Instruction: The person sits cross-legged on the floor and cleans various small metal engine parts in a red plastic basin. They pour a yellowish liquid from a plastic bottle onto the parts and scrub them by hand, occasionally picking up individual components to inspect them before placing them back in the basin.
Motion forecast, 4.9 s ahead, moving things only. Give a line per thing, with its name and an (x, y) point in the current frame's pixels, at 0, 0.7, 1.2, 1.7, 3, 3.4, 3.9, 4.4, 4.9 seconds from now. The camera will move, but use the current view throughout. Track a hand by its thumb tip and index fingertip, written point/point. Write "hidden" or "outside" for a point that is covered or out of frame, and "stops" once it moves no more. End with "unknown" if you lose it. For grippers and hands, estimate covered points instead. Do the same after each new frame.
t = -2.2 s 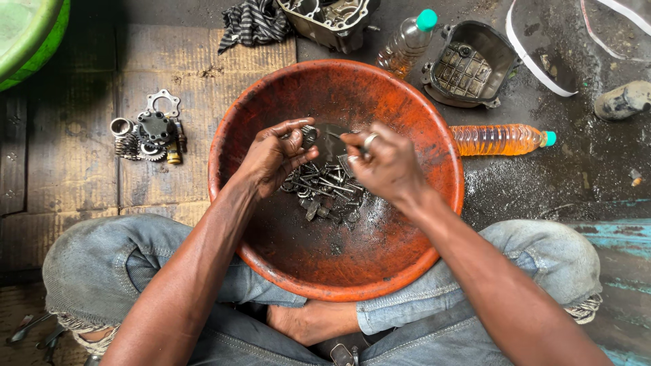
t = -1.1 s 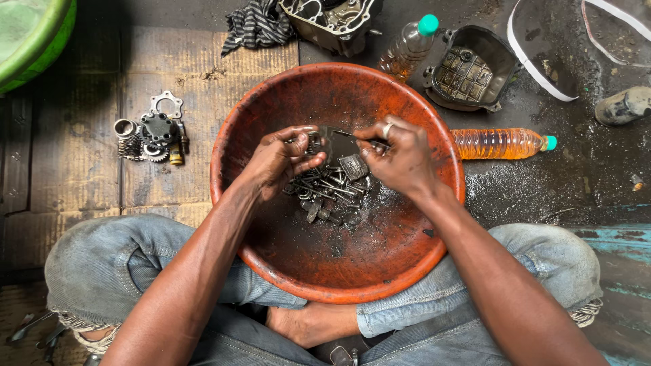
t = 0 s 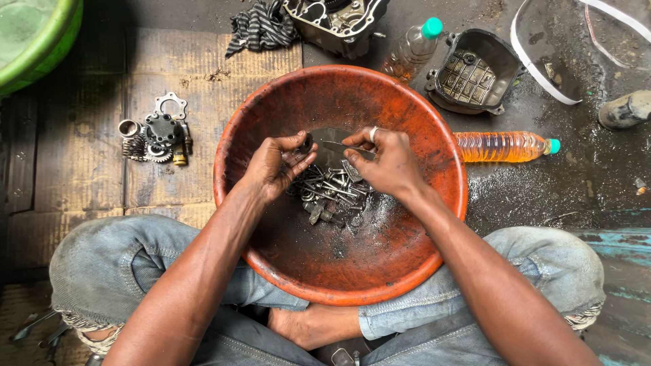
small metal coil spring: (304, 142) (314, 144) (307, 145) (312, 144) (309, 158) (316, 155) (317, 152) (325, 148) (306, 138)
flat metal scraper blade: (342, 145) (331, 141) (345, 214) stops
small wire brush: (352, 171) (352, 171) (352, 171) (355, 147) (329, 140) (343, 136) (334, 153) (340, 141) (336, 148)
left hand: (301, 133)/(306, 135) (314, 146)/(313, 131) (305, 145)/(312, 127) (303, 134)/(314, 131) (304, 147)/(320, 138) (306, 141)/(323, 134) (314, 147)/(324, 133) (315, 144)/(323, 135) (294, 127)/(302, 134)
right hand: (351, 157)/(347, 146) (338, 162)/(334, 157) (370, 188)/(361, 187) (352, 162)/(351, 153) (322, 156)/(322, 147) (344, 146)/(340, 134) (362, 156)/(341, 139) (346, 150)/(342, 146) (333, 154)/(336, 139)

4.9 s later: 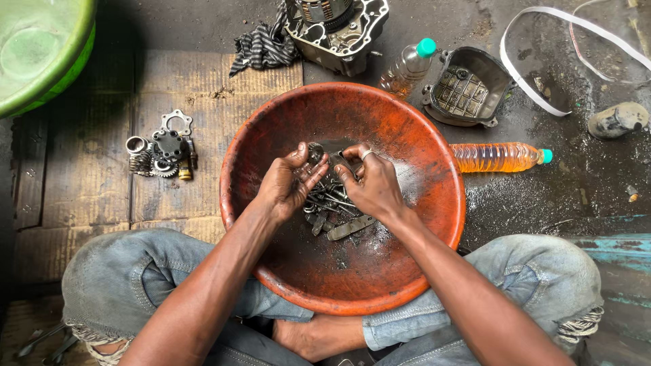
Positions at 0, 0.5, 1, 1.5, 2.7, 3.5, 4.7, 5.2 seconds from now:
small metal coil spring: (314, 154) (319, 160) (317, 159) (315, 158) (316, 155) (330, 170) (323, 158) (328, 168)
small wire brush: (345, 163) (334, 169) (360, 158) (362, 159) (354, 166) (344, 167) (365, 188) (365, 188)
partly filled clear plastic bottle with teal cap: (408, 69) (408, 69) (408, 69) (408, 69) (408, 69) (408, 69) (408, 69) (394, 92)
left hand: (303, 143)/(311, 149) (311, 158)/(317, 151) (304, 148)/(311, 155) (305, 143)/(313, 155) (301, 139)/(320, 149) (326, 164)/(334, 159) (315, 155)/(315, 161) (322, 174)/(330, 155)
right hand: (341, 169)/(343, 154) (327, 175)/(327, 160) (360, 168)/(360, 156) (360, 166)/(367, 151) (365, 170)/(357, 161) (363, 171)/(351, 162) (457, 57)/(420, 66) (406, 62)/(390, 66)

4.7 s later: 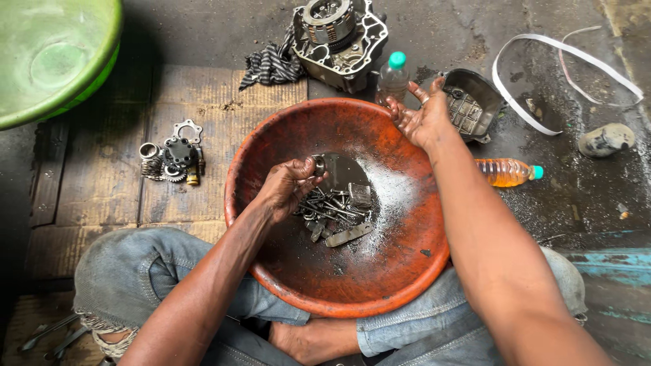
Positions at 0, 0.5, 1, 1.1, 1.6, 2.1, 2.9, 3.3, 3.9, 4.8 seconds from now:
partly filled clear plastic bottle with teal cap: (393, 83) (382, 103) (407, 133) (405, 135) (411, 134) (411, 134) (424, 128) (429, 124) stops
left hand: (311, 161)/(311, 167) (318, 179)/(325, 162) (318, 183)/(323, 165) (318, 185)/(323, 166) (318, 184)/(324, 166) (318, 182)/(320, 165) (323, 180)/(327, 164) (327, 188)/(328, 164) (319, 188)/(328, 170) (303, 154)/(323, 166)
right hand: (441, 78)/(409, 86) (395, 81)/(381, 84) (379, 156)/(389, 132) (376, 160)/(388, 137) (381, 159)/(392, 132) (373, 163)/(389, 137) (391, 156)/(403, 127) (393, 153)/(406, 129) (391, 151)/(407, 122) (387, 154)/(401, 126)

